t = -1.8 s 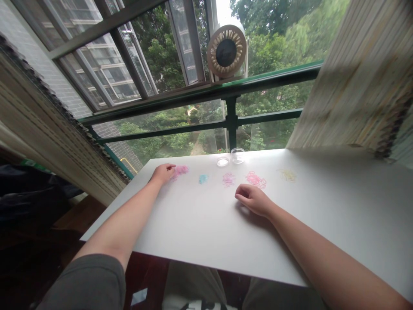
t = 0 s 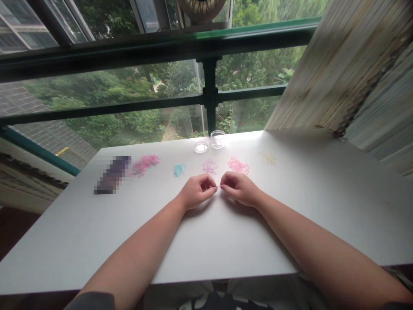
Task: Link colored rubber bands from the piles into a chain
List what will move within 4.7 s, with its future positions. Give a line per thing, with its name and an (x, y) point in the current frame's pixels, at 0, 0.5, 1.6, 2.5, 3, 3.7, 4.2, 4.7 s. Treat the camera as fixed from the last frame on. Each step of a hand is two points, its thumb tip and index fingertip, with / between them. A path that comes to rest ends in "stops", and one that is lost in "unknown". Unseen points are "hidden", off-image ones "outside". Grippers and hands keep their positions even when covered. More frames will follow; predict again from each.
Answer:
small purple rubber band: (219, 187) (219, 187) (219, 188) (219, 189) (219, 188) (218, 186) (205, 172) (206, 173)
left hand: (217, 190)/(215, 189) (218, 190)/(216, 190) (217, 191)/(215, 191) (217, 190)/(216, 190) (217, 190)/(215, 191) (216, 187)/(214, 186) (204, 174)/(206, 173) (204, 176)/(207, 172)

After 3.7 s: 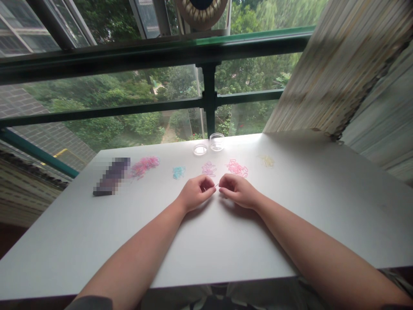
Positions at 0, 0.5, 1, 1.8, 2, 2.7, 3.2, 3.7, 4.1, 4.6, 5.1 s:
small purple rubber band: (217, 189) (205, 174) (205, 175) hidden hidden hidden hidden hidden hidden hidden hidden
left hand: (215, 189)/(213, 188) (203, 176)/(206, 175) (203, 178)/(207, 174) (204, 180)/(207, 171) (203, 180)/(206, 169) (165, 185)/(164, 179) (151, 186)/(144, 181) (151, 186)/(145, 180) (152, 187)/(146, 180) (152, 188)/(147, 181) (144, 184)/(144, 179)

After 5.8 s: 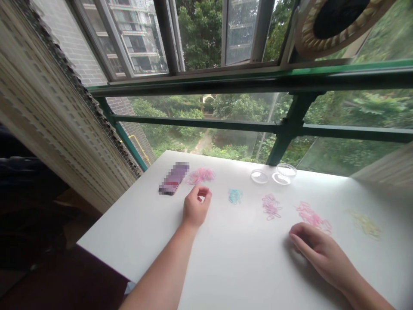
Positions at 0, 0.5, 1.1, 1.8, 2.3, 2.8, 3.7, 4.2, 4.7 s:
small pinkish-purple rubber band: (209, 191) (286, 223) (281, 222) stops
left hand: (210, 194)/(209, 192) (283, 225)/(285, 224) (279, 225)/(280, 223) (279, 224)/(280, 221) (279, 223)/(279, 220) (278, 220)/(285, 216) (277, 219)/(279, 217) (220, 192)/(223, 193) (200, 182)/(201, 178)
right hand: (291, 238)/(293, 243) (289, 240)/(289, 235) (282, 224)/(283, 228) (281, 224)/(280, 228) (280, 228)/(280, 229) (280, 229)/(280, 228) (282, 225)/(283, 228) stops

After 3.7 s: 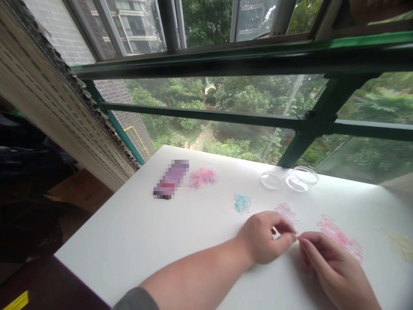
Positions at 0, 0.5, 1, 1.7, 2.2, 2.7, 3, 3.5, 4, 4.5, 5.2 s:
small pinkish-purple rubber band: (297, 237) (301, 239) (298, 239) (306, 239) (298, 234) (296, 234) (295, 235) (284, 230) hidden hidden hidden
left hand: (295, 238)/(297, 236) (223, 199)/(227, 199) (200, 184)/(201, 179) (302, 245)/(301, 232) (292, 235)/(291, 234) (289, 233)/(289, 232) (287, 235)/(289, 236) (281, 233)/(282, 234) (281, 222)/(280, 221) (281, 225)/(281, 219) (278, 229)/(280, 226)
right hand: (300, 245)/(299, 246) (303, 242)/(302, 247) (301, 242)/(301, 247) (311, 239)/(310, 244) (308, 241)/(306, 242) (306, 241)/(304, 243) (303, 241)/(300, 242) (290, 233)/(286, 234) (305, 244)/(302, 242) (305, 248)/(298, 238) (309, 247)/(310, 246)

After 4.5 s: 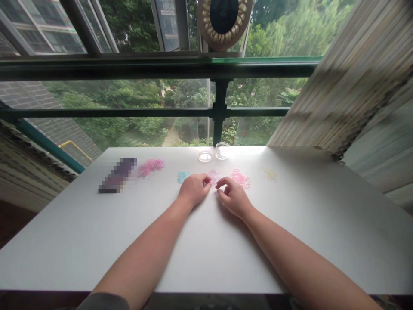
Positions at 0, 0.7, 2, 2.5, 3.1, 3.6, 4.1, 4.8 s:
small yellow rubber band: hidden hidden hidden hidden hidden hidden (154, 171) (201, 185)
left hand: (210, 185)/(211, 181) (207, 188)/(210, 185) (211, 192)/(213, 186) (201, 185)/(202, 186) (137, 185)/(140, 182) (152, 180)/(152, 179) (154, 173)/(155, 174) (200, 186)/(200, 189)
right hand: (221, 192)/(217, 187) (223, 190)/(222, 189) (224, 190)/(221, 180) (221, 195)/(218, 195) (219, 202)/(215, 203) (214, 208)/(220, 212) (214, 206)/(217, 209) (223, 196)/(220, 191)

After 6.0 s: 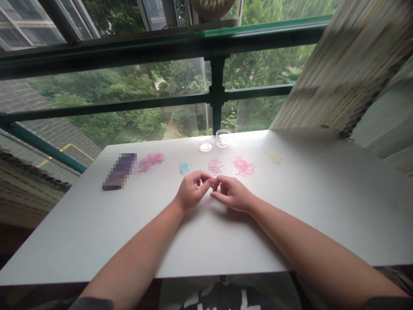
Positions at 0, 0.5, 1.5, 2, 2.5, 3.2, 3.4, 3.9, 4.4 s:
small yellow rubber band: (213, 182) (214, 184) (214, 184) (216, 185) (215, 183) (215, 182) (215, 182) (220, 182) (281, 160)
right hand: (214, 195)/(216, 192) (216, 188)/(218, 188) (218, 187)/(218, 187) (219, 188)/(219, 188) (219, 187)/(218, 187) (220, 186)/(219, 187) (220, 186)/(219, 187) (225, 182)/(223, 184) (286, 159)/(282, 160)

